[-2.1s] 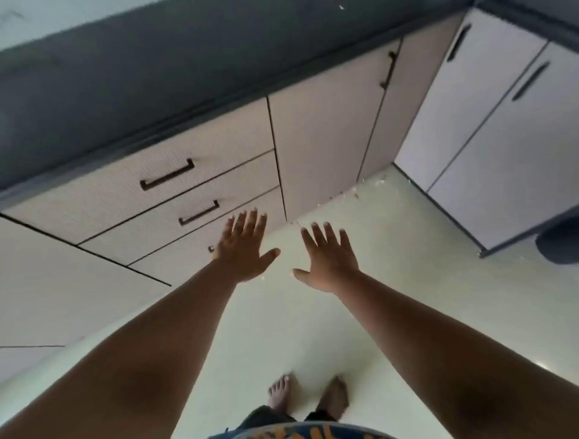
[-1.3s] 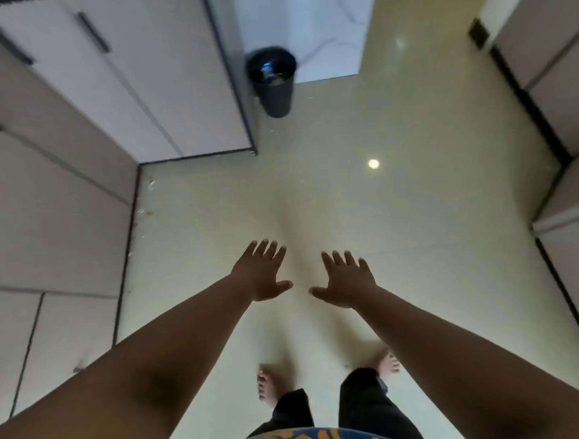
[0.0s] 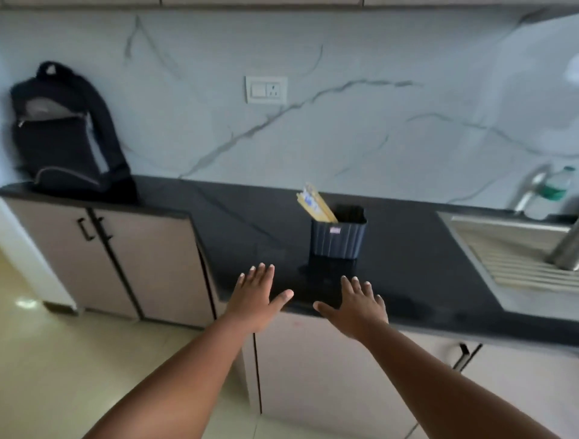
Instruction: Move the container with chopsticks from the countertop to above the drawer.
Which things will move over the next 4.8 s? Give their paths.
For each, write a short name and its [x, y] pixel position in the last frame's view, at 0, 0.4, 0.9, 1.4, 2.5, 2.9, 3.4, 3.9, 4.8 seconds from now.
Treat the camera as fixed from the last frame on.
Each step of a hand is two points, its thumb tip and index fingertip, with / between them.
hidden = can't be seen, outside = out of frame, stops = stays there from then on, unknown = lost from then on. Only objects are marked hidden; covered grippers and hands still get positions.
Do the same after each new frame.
dark ribbed plastic container: [337, 233] [337, 233] [332, 237] [287, 254] hidden hidden hidden hidden hidden
left hand: [288, 290]/[269, 263] [282, 198]/[286, 214] [302, 197]/[319, 212] [242, 227]/[263, 234] unknown
right hand: [316, 300]/[344, 271] [365, 212]/[378, 211] [349, 203]/[340, 218] [296, 212]/[286, 228] unknown

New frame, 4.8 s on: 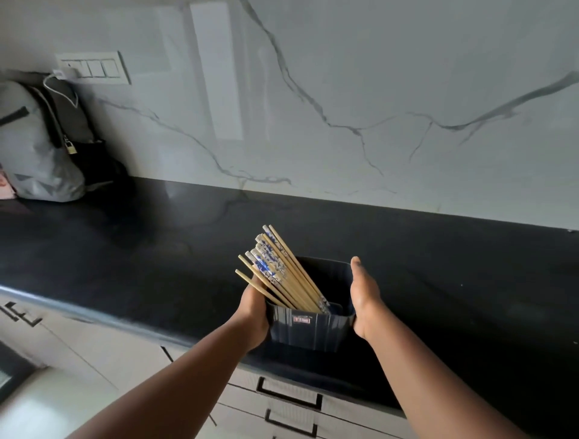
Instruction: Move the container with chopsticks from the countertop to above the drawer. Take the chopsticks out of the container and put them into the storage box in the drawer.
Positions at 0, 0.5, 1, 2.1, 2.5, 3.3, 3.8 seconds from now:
dark ribbed plastic container: [310, 309] [313, 269] stops
drawer with black handle: [289, 389] [289, 389] [289, 389] [297, 391] [302, 433] outside [291, 413]
left hand: [266, 270]/[292, 280] [270, 230]/[298, 244] [259, 307]/[248, 280] [261, 305]/[249, 278] [261, 305]/[249, 278] [246, 356]/[245, 316] [261, 237]/[274, 237]
right hand: [353, 258]/[354, 273] [353, 224]/[353, 244] [353, 287]/[350, 282] [284, 407]/[280, 395] outside outside [361, 257]/[368, 258]

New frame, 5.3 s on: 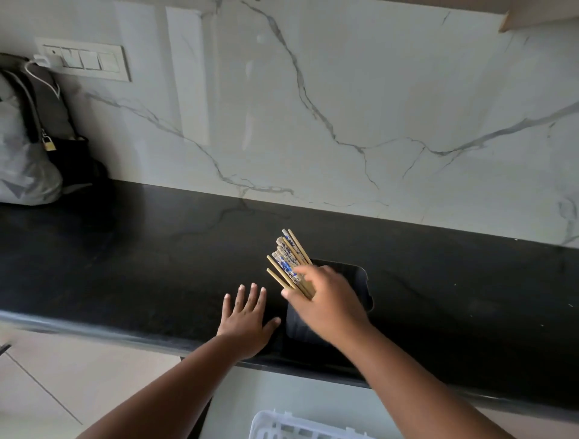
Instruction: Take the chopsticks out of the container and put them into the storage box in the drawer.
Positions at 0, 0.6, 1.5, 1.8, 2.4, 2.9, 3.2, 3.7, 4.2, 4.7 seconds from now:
pair of wooden chopsticks with blue pattern: [282, 281] [287, 282] [326, 271] [346, 267] [351, 245] [307, 423] outside outside outside outside
left hand: [277, 313]/[261, 285] [275, 320]/[262, 293] stops
right hand: [285, 289]/[292, 268] [284, 278]/[291, 277] [329, 287]/[322, 285] [339, 287]/[337, 283] [339, 258]/[337, 244] [312, 434]/[313, 435] outside outside [310, 418]/[308, 410] [289, 276]/[297, 272]

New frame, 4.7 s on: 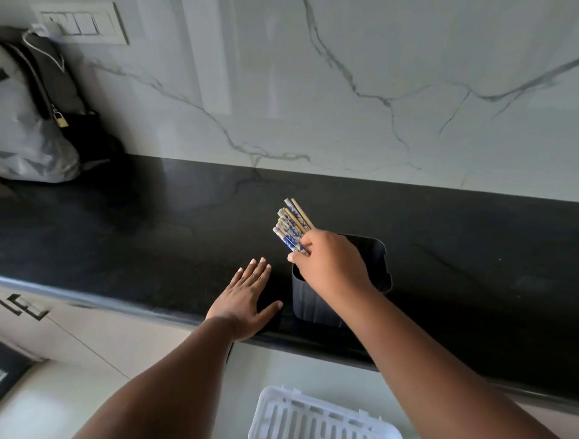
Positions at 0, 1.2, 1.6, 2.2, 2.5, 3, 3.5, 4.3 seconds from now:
pair of wooden chopsticks with blue pattern: [301, 253] [375, 170] [325, 199] [317, 189] [315, 282] outside [324, 434] outside
left hand: [280, 299]/[268, 259] [285, 233]/[275, 189] [328, 199]/[355, 189] [343, 150]/[340, 161] [263, 177]/[266, 184] [255, 294]/[239, 262] stops
right hand: [290, 251]/[301, 246] [406, 78]/[403, 80] [363, 125]/[355, 148] [299, 218]/[304, 212] [317, 316]/[327, 321] outside [362, 436]/outside outside

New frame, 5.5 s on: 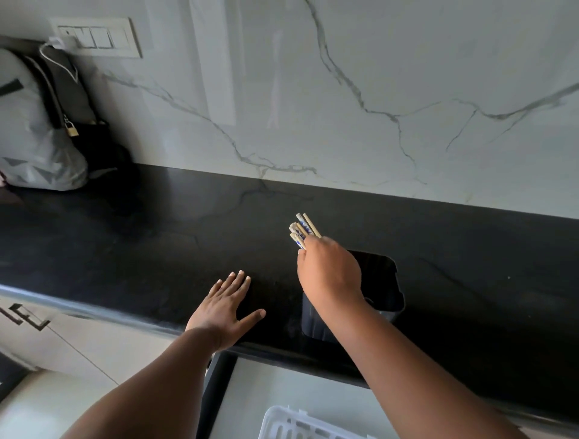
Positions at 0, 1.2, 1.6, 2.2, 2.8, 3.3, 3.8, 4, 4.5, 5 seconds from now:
pair of wooden chopsticks with blue pattern: [303, 246] [353, 263] [335, 249] [344, 270] [330, 252] outside outside outside outside outside
left hand: [262, 308]/[248, 270] [337, 268]/[366, 277] [343, 211]/[357, 209] [364, 245]/[363, 248] [339, 226]/[337, 229] [282, 300]/[263, 275] stops
right hand: [307, 245]/[308, 245] [379, 161]/[379, 163] [364, 175]/[362, 172] [366, 181]/[367, 175] [323, 295]/[326, 288] outside outside outside outside outside

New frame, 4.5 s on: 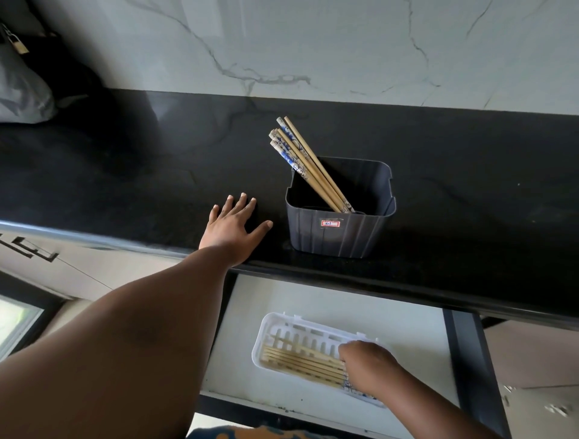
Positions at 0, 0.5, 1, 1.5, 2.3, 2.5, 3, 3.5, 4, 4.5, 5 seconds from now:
pair of wooden chopsticks with blue pattern: hidden hidden hidden hidden hidden hidden [305, 140] [425, 107] [371, 156] [331, 109] [304, 255]
left hand: [268, 221]/[252, 196] [269, 220]/[252, 196] [269, 221]/[253, 195] [268, 220]/[252, 193] [269, 220]/[252, 192] [268, 219]/[252, 192] [268, 219]/[252, 192] [268, 222]/[250, 195] [386, 160]/[418, 96] [352, 44]/[352, 59] [232, 119]/[242, 141]
right hand: [367, 362]/[356, 364] [350, 367]/[337, 359] [291, 165]/[298, 171] [279, 152]/[294, 149] [282, 155]/[298, 152] [284, 151]/[296, 148] [307, 141]/[315, 149] [453, 59]/[452, 40] [444, 102]/[441, 107] [334, 138]/[334, 155] [319, 283]/[322, 294]

